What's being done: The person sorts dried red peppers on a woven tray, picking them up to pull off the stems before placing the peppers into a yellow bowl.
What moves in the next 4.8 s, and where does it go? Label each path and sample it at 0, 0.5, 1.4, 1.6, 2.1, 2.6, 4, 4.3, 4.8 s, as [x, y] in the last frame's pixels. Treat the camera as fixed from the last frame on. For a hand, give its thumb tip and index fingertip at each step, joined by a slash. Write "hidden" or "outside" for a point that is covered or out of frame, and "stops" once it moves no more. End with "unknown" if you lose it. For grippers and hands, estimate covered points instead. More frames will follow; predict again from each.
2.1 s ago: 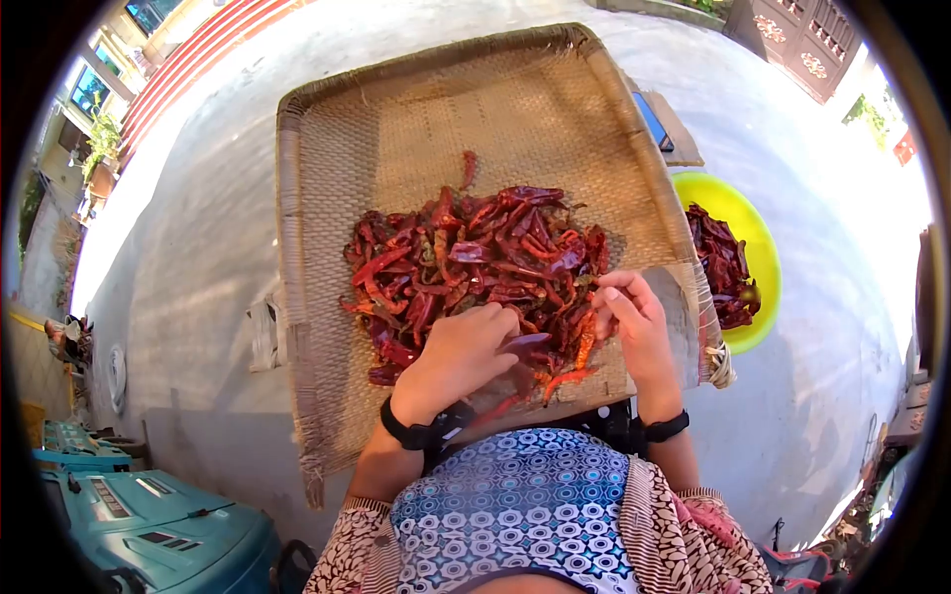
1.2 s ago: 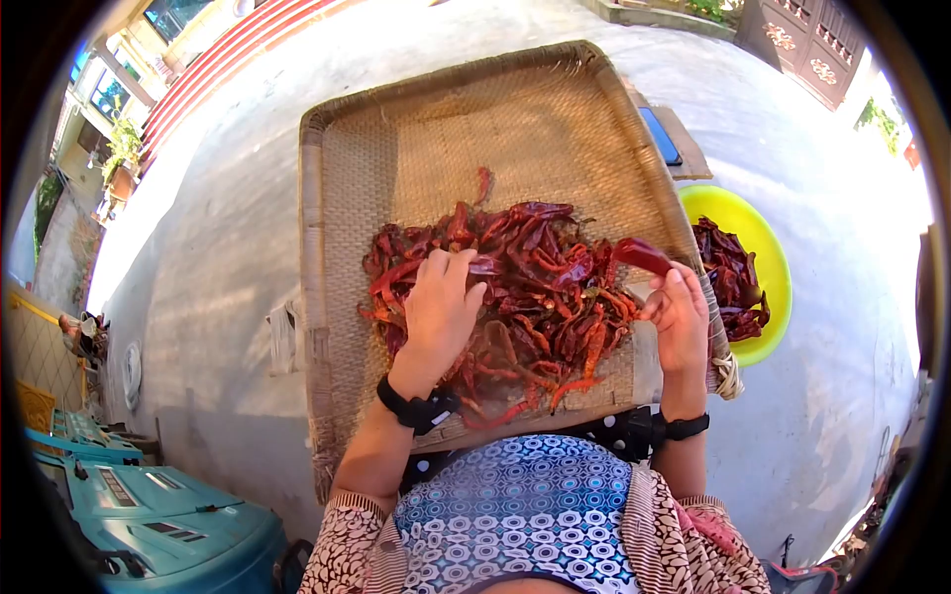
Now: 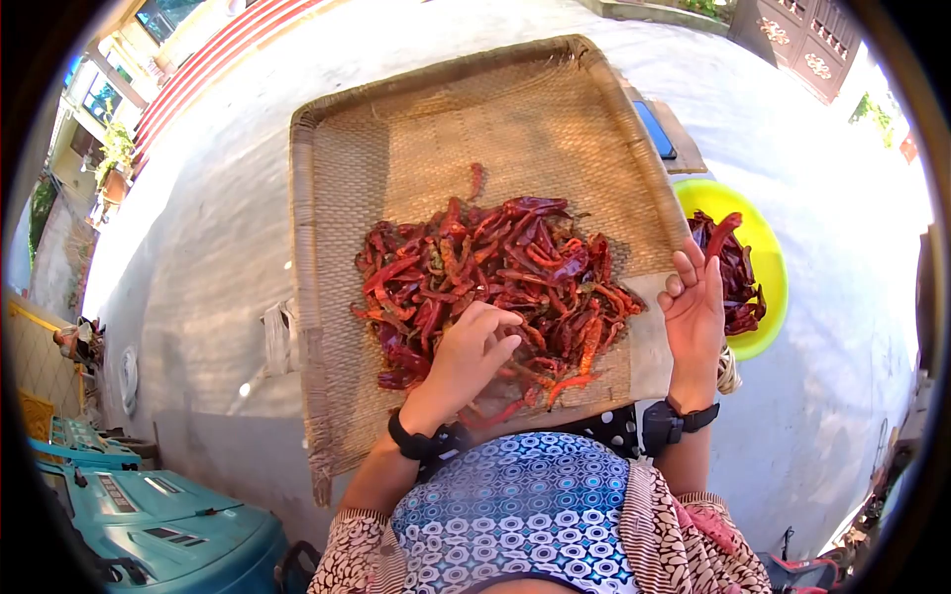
purplish dried pepper: [569, 266] [569, 282] [545, 324] [658, 229] hidden hidden hidden hidden hidden
broad maroon dried pepper: [538, 205] [538, 205] [538, 205] [538, 205] [522, 206] [538, 244] [604, 288] [524, 325] [547, 318]
left hand: [517, 341]/[517, 323] [528, 354]/[532, 339] [525, 329]/[526, 311] [520, 324]/[521, 306] [521, 330]/[523, 315] [518, 327]/[521, 315] [501, 320]/[507, 304] [507, 328]/[515, 311] [505, 322]/[514, 320]
right hand: [701, 262]/[690, 245] [588, 270]/[588, 256] [561, 328]/[564, 310] [660, 248]/[665, 236] [554, 224]/[543, 192] [563, 257]/[562, 235] [614, 279]/[594, 273] [521, 336]/[515, 336] [565, 323]/[558, 332]

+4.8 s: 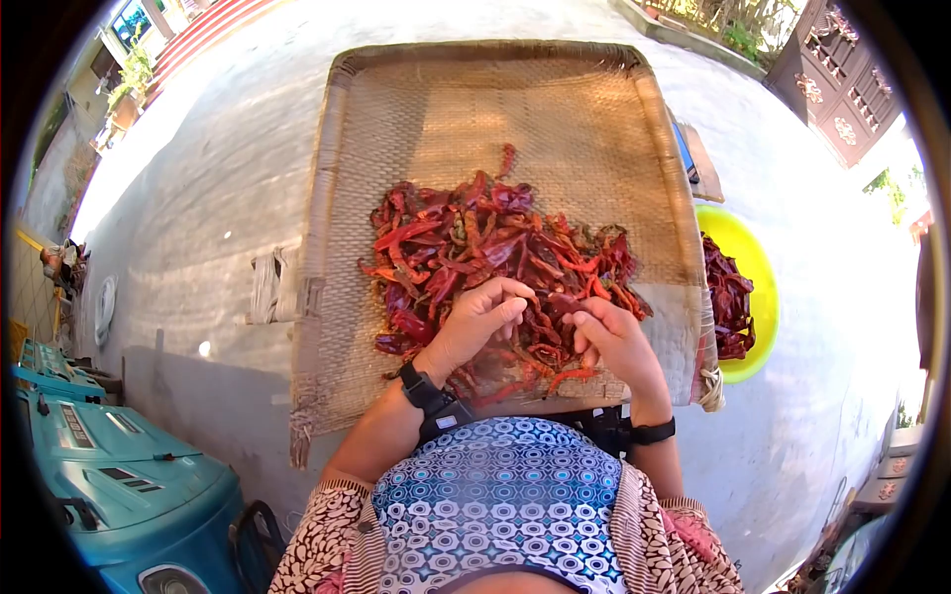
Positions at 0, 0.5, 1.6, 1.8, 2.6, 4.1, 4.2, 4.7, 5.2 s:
short purple-red dried pepper: hidden [500, 247] [500, 247] [500, 247] [503, 246] [577, 282] [665, 250] hidden hidden
wide dark red dried pepper: hidden hidden hidden hidden hidden hidden hidden [502, 280] [514, 310]
left hand: [522, 302]/[530, 302] [517, 299]/[528, 296] [508, 290]/[514, 295] [505, 290]/[512, 294] [496, 280]/[495, 250] [502, 294]/[491, 277] [499, 290]/[489, 272] [477, 278]/[479, 272] [488, 284]/[488, 280]
right hand: [580, 313]/[570, 321] [599, 263]/[600, 252] [540, 317]/[548, 296] [548, 312]/[551, 298] [712, 261]/[704, 249] [607, 281]/[596, 279] [688, 269]/[672, 257] [574, 293]/[567, 280] [529, 327]/[530, 324]

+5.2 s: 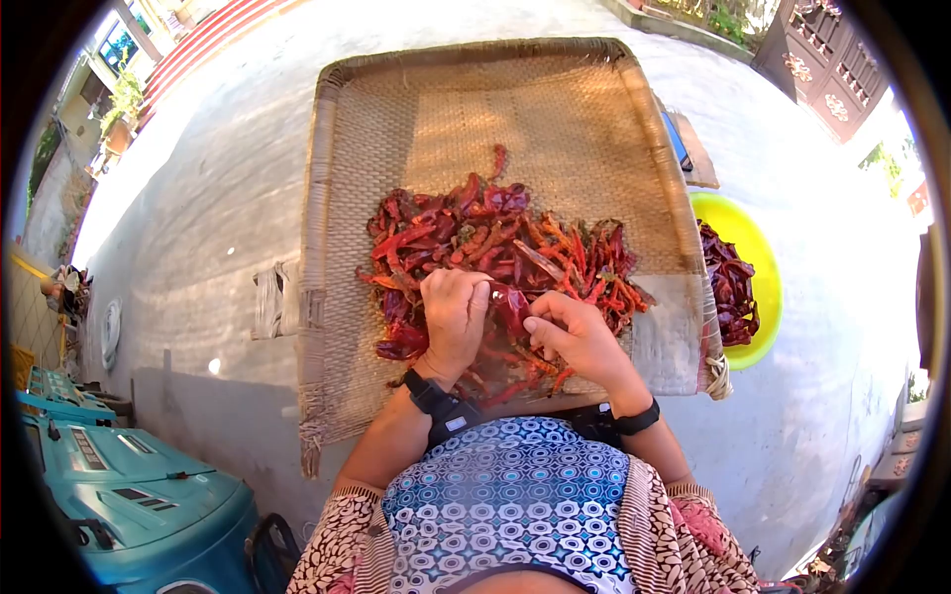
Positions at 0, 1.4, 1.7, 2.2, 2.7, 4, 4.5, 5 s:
wrinkled purple dried pepper: [508, 198] [522, 205] [552, 265] [541, 320] [533, 313] [547, 322] hidden hidden
tapered red dried pepper: hidden hidden [533, 279] [500, 305] [500, 311] [518, 325] [536, 310] [537, 325]
left hand: [486, 285]/[485, 282] [515, 219]/[510, 193] [531, 291]/[531, 261] [514, 304]/[515, 293] [513, 312]/[514, 293] [518, 325]/[521, 317] [509, 311]/[518, 299] [509, 311]/[519, 303]
right hand: [529, 325]/[530, 322] [596, 288]/[587, 286] [577, 293]/[577, 280] [554, 325]/[555, 320] [538, 330]/[539, 318] [569, 316]/[566, 312] [741, 276]/[713, 253] [564, 329]/[564, 324]

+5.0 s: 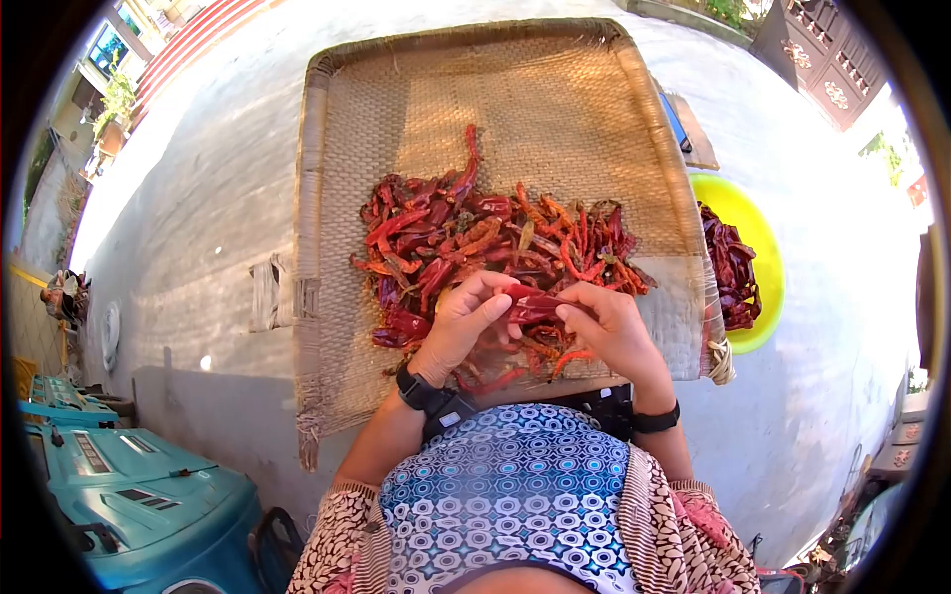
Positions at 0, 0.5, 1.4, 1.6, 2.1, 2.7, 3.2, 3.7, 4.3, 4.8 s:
tapered red dried pepper: [535, 309] [682, 237] hidden hidden hidden hidden hidden hidden hidden hidden
flat crimson dried pepper: hidden [608, 229] [622, 227] [610, 226] [526, 306] hidden hidden hidden hidden hidden
small glossy maroon dried pepper: hidden hidden [492, 205] [492, 205] [492, 205] [490, 202] [549, 266] [611, 274] hidden hidden
thin pale dried pepper: hidden hidden hidden hidden hidden hidden hidden hidden [552, 258] [602, 265]
left hand: [505, 295]/[515, 286] [500, 293]/[514, 285] [503, 297]/[515, 288] [507, 300]/[517, 284] [508, 303]/[512, 300] [472, 201]/[476, 180] [537, 273]/[540, 255] [547, 260]/[547, 248] [534, 258]/[535, 240] [503, 283]/[508, 273]
right hand: [563, 312]/[562, 308] [703, 269]/[684, 270] [633, 233]/[629, 219] [615, 252]/[622, 236] [549, 324]/[550, 316] [644, 261]/[624, 255] [582, 274]/[581, 263] [638, 269]/[629, 272] [600, 281]/[598, 265] [634, 278]/[627, 280]

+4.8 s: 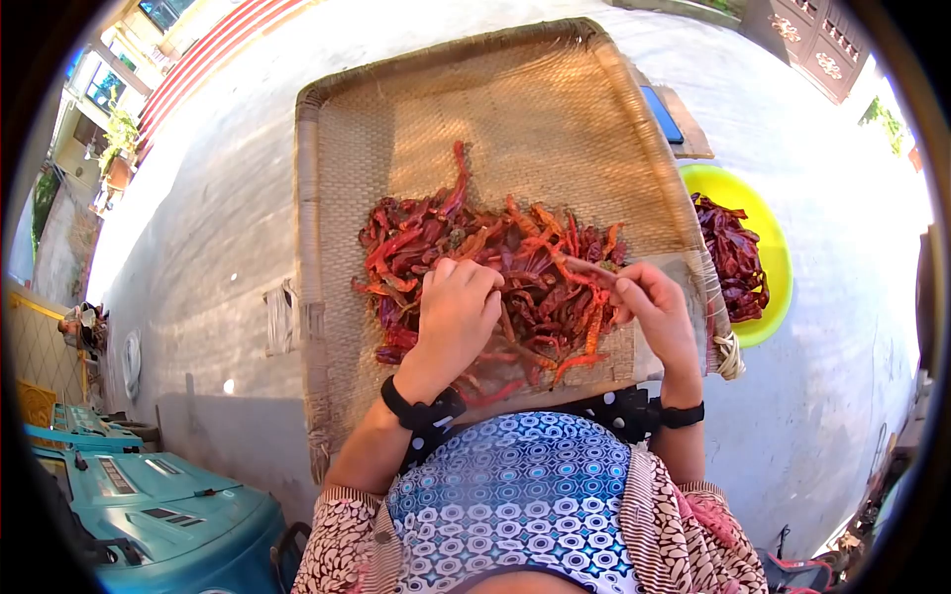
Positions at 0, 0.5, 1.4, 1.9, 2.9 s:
long dark red dried pepper: hidden [539, 268] [627, 259] hidden hidden
small red dried pepper: hidden hidden hidden [501, 279] [528, 326]
left hand: [493, 296]/[496, 287] [534, 284]/[529, 267] [514, 301]/[508, 282] [507, 286]/[502, 275] [517, 318]/[521, 308]
right hand: [623, 281]/[616, 283] [659, 267]/[650, 256] [637, 265]/[631, 264] [608, 279]/[594, 278] [546, 318]/[546, 321]

